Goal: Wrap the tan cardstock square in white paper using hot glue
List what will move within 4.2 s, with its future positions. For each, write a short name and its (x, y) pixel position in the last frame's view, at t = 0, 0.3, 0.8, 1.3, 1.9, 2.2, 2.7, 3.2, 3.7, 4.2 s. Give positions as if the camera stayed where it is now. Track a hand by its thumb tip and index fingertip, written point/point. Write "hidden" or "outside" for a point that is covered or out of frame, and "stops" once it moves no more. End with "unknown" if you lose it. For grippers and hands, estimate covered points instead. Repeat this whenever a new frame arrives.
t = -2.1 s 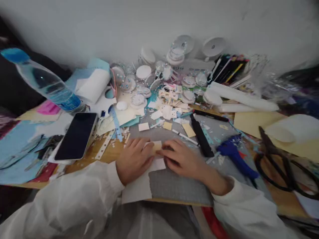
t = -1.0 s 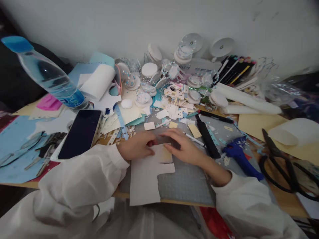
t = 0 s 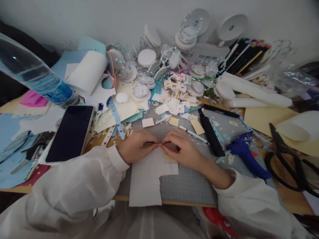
left hand: (160, 145)/(160, 148) (160, 146)/(161, 149) (159, 149)/(160, 149) (162, 151)/(161, 155) (162, 155)/(159, 154) (161, 151)/(159, 153) (160, 157)/(157, 155) (160, 159)/(156, 157) (162, 157)/(158, 159) (161, 159)/(160, 156)
right hand: (163, 146)/(163, 146) (162, 147)/(165, 150) (164, 148)/(165, 152) (161, 154)/(167, 157) (163, 154)/(165, 156) (164, 157)/(163, 157) (164, 155)/(165, 155) (162, 158)/(165, 157) (164, 157)/(166, 163) (165, 160)/(164, 162)

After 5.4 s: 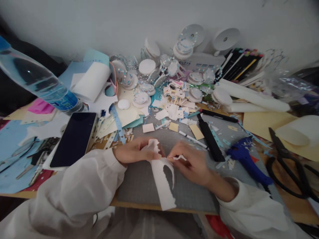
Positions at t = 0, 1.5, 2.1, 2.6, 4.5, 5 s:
tan cardstock square: hidden (185, 177) (185, 177) (185, 177) (160, 164) (156, 169)
large white paper sheet: (160, 175) (125, 110) (129, 116) stops
small white paper piece with jagged edge: (179, 158) (171, 153) (166, 155) (166, 157) (161, 168) (161, 168)
left hand: (163, 158)/(158, 156) (115, 99)/(108, 96) (166, 151)/(164, 143) (161, 156)/(166, 146) (157, 162)/(167, 160) (151, 165)/(166, 160)
right hand: (171, 159)/(170, 161) (168, 144)/(170, 151) (171, 144)/(168, 148) (190, 182)/(184, 169) (236, 172)/(240, 165) (245, 163)/(249, 157)

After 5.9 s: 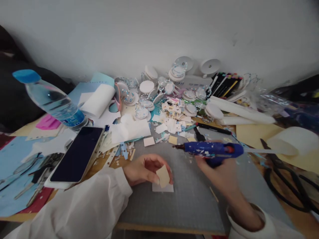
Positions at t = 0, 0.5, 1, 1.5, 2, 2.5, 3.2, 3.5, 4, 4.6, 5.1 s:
tan cardstock square: (163, 176) (164, 168) (164, 169) (164, 169) (164, 166) (164, 165) (163, 164) (162, 162) (161, 164) (164, 169) (162, 165)
blue hot glue gun: (213, 151) (214, 168) (208, 171) (206, 172) (206, 171) (207, 173) (208, 173) (208, 179) (208, 179) stops
left hand: (158, 183)/(169, 168) (158, 174)/(167, 163) (160, 177)/(168, 164) (162, 176)/(167, 163) (162, 172)/(167, 160) (162, 172)/(166, 160) (161, 169)/(165, 159) (160, 167)/(164, 157) (159, 166)/(163, 157) (162, 176)/(167, 163) (161, 170)/(165, 160)
right hand: (200, 153)/(205, 148) (197, 167)/(203, 163) (194, 168)/(200, 168) (194, 168)/(200, 169) (196, 167)/(200, 168) (197, 169)/(202, 171) (198, 169)/(202, 170) (200, 174)/(202, 174) unknown

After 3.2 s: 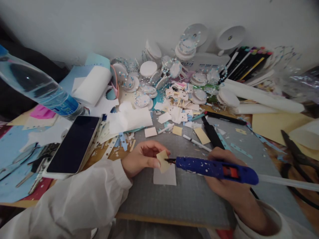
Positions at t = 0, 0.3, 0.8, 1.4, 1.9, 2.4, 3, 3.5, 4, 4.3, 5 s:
tan cardstock square: (163, 161) (163, 159) (161, 161) (165, 167) (163, 162) (161, 161) (154, 148) (167, 177) (166, 174) stops
blue hot glue gun: (217, 171) (215, 177) (215, 177) (214, 178) (215, 181) (218, 179) hidden outside (307, 191) (304, 188) hidden
left hand: (161, 167)/(166, 154) (160, 165)/(165, 152) (159, 163)/(164, 152) (162, 175)/(169, 159) (161, 168)/(166, 155) (160, 163)/(166, 152) (150, 150)/(157, 139) (172, 190)/(174, 173) (171, 180)/(170, 167) (170, 182)/(171, 166) (175, 210)/(172, 177)

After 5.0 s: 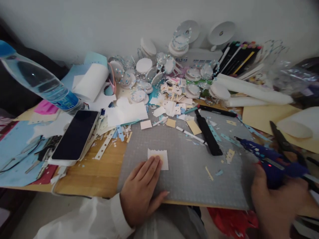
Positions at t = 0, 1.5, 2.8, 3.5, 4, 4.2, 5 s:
tan cardstock square: (159, 160) (160, 164) (160, 164) (159, 164) (156, 176) stops
small white paper piece with jagged edge: (158, 160) (160, 164) (160, 164) (159, 163) (157, 176) stops
blue hot glue gun: hidden (263, 166) (263, 166) (282, 168) (273, 195) (213, 184) (177, 170)
left hand: (166, 190)/(164, 163) (153, 198)/(161, 181) (151, 185)/(156, 169) (161, 196)/(164, 170) (155, 211)/(162, 185) (153, 205)/(159, 181) (155, 198)/(158, 176)

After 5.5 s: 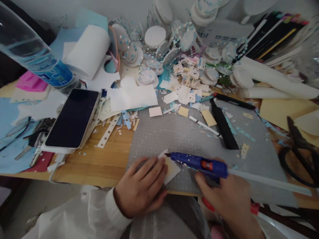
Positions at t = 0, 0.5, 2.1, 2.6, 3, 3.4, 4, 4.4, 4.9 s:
tan cardstock square: (168, 167) (168, 168) (166, 167) (165, 166) (166, 167) (169, 168) (180, 140) (174, 137) (176, 149)
small white paper piece with jagged edge: (168, 167) (168, 167) (166, 167) (166, 166) (166, 167) (169, 168) (179, 141) (174, 137) (177, 150)
blue hot glue gun: (200, 165) (203, 169) hidden (268, 158) stops
left hand: (165, 187)/(168, 168) (165, 187)/(168, 168) (157, 168)/(156, 156) (153, 161)/(158, 158) (150, 163)/(157, 158) (158, 161)/(164, 157) (168, 121)/(172, 122) (172, 129)/(169, 133) (176, 139)/(171, 140)

